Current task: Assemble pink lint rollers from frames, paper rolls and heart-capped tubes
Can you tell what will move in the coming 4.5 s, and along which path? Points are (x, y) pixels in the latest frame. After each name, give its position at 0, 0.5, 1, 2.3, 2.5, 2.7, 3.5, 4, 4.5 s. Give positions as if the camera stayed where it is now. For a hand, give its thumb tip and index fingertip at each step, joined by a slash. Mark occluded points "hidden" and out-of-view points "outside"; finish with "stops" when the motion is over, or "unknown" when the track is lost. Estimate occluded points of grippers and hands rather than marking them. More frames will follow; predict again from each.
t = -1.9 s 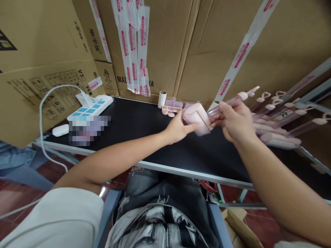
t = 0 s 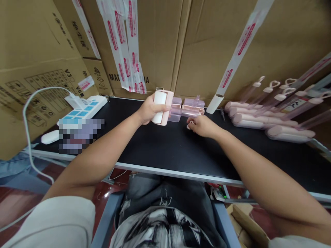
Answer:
pink roller frame: (167, 108) (166, 138) (171, 137) (175, 138) stops
translucent purple handle tube: (182, 112) (176, 155) (176, 155) (188, 151) stops
white paper roll: (159, 107) (169, 128) (172, 128) (171, 106) (173, 107) (177, 106) (183, 107) (182, 114) (177, 123)
pink round end cap: hidden hidden hidden hidden hidden (193, 108) (204, 102) (191, 110) (176, 114)
left hand: (171, 109)/(166, 100) (177, 140)/(177, 129) (178, 140)/(181, 130) (174, 101)/(163, 96) (175, 106)/(162, 97) (176, 109)/(161, 100) (181, 103)/(169, 110) (171, 93)/(167, 100) (182, 117)/(179, 114)
right hand: (190, 124)/(188, 124) (179, 134)/(181, 123) (183, 132)/(185, 122) (180, 120)/(176, 110) (182, 118)/(179, 109) (188, 112)/(187, 102) (208, 106)/(202, 98) (190, 112)/(193, 110) (182, 117)/(184, 119)

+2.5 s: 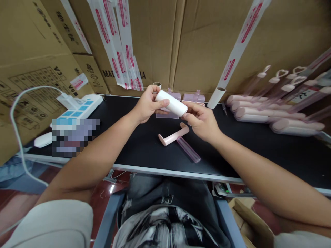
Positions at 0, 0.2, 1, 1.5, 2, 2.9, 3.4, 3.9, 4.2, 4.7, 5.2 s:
pink roller frame: (174, 136) (174, 136) (174, 136) (174, 136) (174, 136) (174, 136) (174, 136) (174, 136) (174, 136) (174, 137) (183, 96)
translucent purple handle tube: (189, 149) (189, 149) (189, 149) (189, 149) (189, 149) (189, 149) (189, 149) (189, 149) (189, 149) (189, 149) (193, 107)
white paper roll: (171, 103) (175, 102) (182, 102) (181, 110) (176, 120) (194, 103) (173, 95) (148, 101) (152, 103) (154, 99) (154, 99)
pink round end cap: hidden (193, 103) (205, 96) (191, 105) (175, 111) (173, 125) stops
pink round end cap: hidden hidden hidden hidden (169, 110) (164, 125) stops
left hand: (173, 101)/(159, 93) (174, 105)/(159, 96) (180, 98)/(167, 106) (168, 88)/(164, 95) (181, 113)/(178, 111) (161, 127)/(169, 125) (159, 87)/(152, 86) (150, 97)/(145, 90) (154, 100)/(150, 91) (181, 129)/(167, 132) (184, 106)/(174, 107)
right hand: (181, 115)/(178, 105) (188, 108)/(186, 97) (209, 101)/(202, 92) (189, 108)/(193, 105) (181, 114)/(183, 115) (202, 96)/(203, 93) (194, 109)/(192, 101) (169, 125)/(165, 116) (170, 125)/(166, 115) (190, 115)/(191, 120) (187, 118)/(188, 111)

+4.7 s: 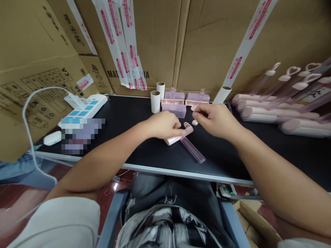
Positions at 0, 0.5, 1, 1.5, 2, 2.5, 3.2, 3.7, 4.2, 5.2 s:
pink roller frame: (178, 136) (188, 95) (181, 119) (187, 109) (139, 60) (177, 114) (173, 118) stops
translucent purple handle tube: (193, 149) (199, 106) (195, 119) (198, 109) (259, 63) (190, 119) (179, 127) (180, 110) (169, 112) (168, 110)
pink heart cap: (195, 122) (195, 122) (195, 122) (195, 122) (195, 122) hidden hidden hidden (197, 118) (183, 117)
left hand: (185, 129)/(171, 131) (189, 105)/(178, 106) (188, 115)/(193, 121) (193, 111)/(194, 112) (157, 78)/(163, 80) (170, 115)/(171, 114) (165, 130)/(162, 122) (184, 118)/(182, 106) (171, 110)/(165, 108) (171, 112)/(168, 108)
right hand: (194, 115)/(196, 120) (192, 117)/(193, 110) (190, 124)/(188, 123) (195, 118)/(189, 113) (250, 78)/(237, 76) (185, 126)/(191, 125) (179, 134)/(181, 132) (178, 117)/(187, 121) (198, 115)/(200, 119) (180, 118)/(180, 119)

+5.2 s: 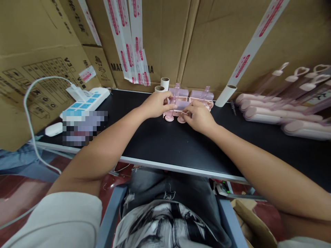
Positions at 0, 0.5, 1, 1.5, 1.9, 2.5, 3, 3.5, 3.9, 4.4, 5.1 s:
pink roller frame: (311, 127) (311, 127) (311, 127) (310, 127) (301, 125) (279, 108) (273, 114) (264, 116) (235, 106) (221, 108) (213, 120)
translucent purple handle tube: outside outside outside outside outside (325, 111) (314, 113) (308, 114) (265, 118) (271, 97) (232, 136)
pink heart cap: hidden hidden hidden outside outside outside outside outside (290, 120) outside (252, 119)
white paper roll: (308, 133) (308, 133) (308, 133) (307, 133) (295, 131) (266, 114) (262, 118) (256, 120) (221, 112) (201, 114) (199, 123)
translucent purple roller cover: (308, 134) (308, 134) (308, 134) (306, 134) (290, 130) (229, 96) (212, 110) (218, 108) hidden hidden (224, 107)
left hand: (175, 108)/(171, 104) (175, 110)/(171, 103) (177, 105)/(173, 95) (184, 95)/(178, 81) (210, 128)/(211, 116) (219, 110)/(222, 89) (203, 116)/(206, 104) (217, 118)/(225, 99) (238, 123)/(224, 117) (219, 104)/(208, 105) (212, 129)/(203, 116)
right hand: (182, 114)/(182, 116) (182, 115)/(182, 108) (204, 104)/(206, 96) (320, 115)/outside (315, 118)/(318, 123) (284, 105)/(275, 110) (281, 108)/(270, 116) (273, 112)/(263, 118) (292, 105)/(261, 115) outside (236, 108)/(232, 104)

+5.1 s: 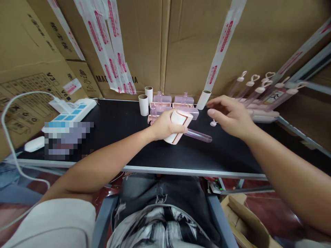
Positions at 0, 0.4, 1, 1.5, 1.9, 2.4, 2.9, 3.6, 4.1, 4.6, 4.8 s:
pink roller frame: (184, 124) (187, 131) (190, 133) (235, 132) (241, 133) stops
translucent purple handle tube: (199, 136) (197, 144) (204, 137) (253, 140) (260, 141) stops
white paper roll: (175, 127) (180, 129) (177, 128) (176, 126) (174, 131) (185, 126) (184, 124) (184, 121) (216, 100) (207, 109) (209, 109)
left hand: (188, 131)/(181, 121) (188, 141)/(189, 128) (192, 127)/(179, 115) (186, 122)/(172, 113) (182, 119)/(171, 118) (185, 111)/(171, 114) (186, 111)/(169, 114) (183, 106)/(170, 113) (200, 133)/(183, 137) (194, 143)/(187, 133) (194, 141)/(188, 131)
right hand: (205, 112)/(203, 108) (191, 132)/(188, 128) (197, 128)/(197, 123) (243, 118)/(242, 115) (236, 121)/(238, 121) (203, 133)/(197, 121) (195, 132)/(191, 124) (191, 141)/(194, 125) (218, 98)/(224, 91) (203, 106)/(205, 99) (219, 106)/(221, 98)

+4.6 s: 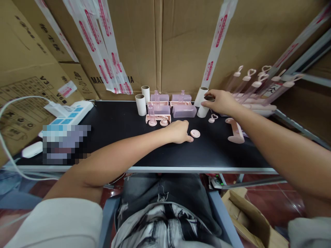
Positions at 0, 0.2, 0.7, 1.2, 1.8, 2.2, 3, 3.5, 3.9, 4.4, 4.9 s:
pink roller frame: (236, 131) (236, 131) (236, 131) (213, 149) (188, 141) (196, 121) (194, 119) stops
translucent purple handle tube: (256, 136) (256, 136) (250, 136) (242, 148) (267, 130) (238, 127) (192, 122) (187, 120) (187, 113) stops
pink heart cap: (213, 118) (213, 118) (213, 118) (213, 118) (213, 118) (213, 118) (213, 118) (212, 118) (197, 129) (192, 120) hidden
pink round end cap: (195, 134) (195, 134) (195, 134) (195, 134) (195, 134) (195, 134) (195, 134) (195, 134) (195, 134) (190, 125) (190, 124)
pink round end cap: hidden hidden hidden (184, 132) (184, 132) (184, 132) (184, 132) (184, 132) (182, 125) stops
left hand: (193, 140)/(186, 131) (193, 139)/(187, 129) (211, 130)/(203, 132) (228, 147)/(235, 138) (198, 145)/(200, 144) (188, 118)/(189, 120) (187, 134)/(183, 121) (184, 129)/(182, 124) (183, 117)/(180, 118) (183, 121)/(179, 119) (181, 122)/(179, 112)
right hand: (201, 103)/(203, 96) (216, 103)/(218, 95) (251, 138)/(248, 137) (225, 151)/(226, 144) (258, 138)/(254, 132) (230, 134)/(232, 128) (186, 128)/(188, 124) (214, 116)/(215, 117) (198, 129)/(199, 133) (191, 122)/(192, 119) (192, 122)/(196, 121)

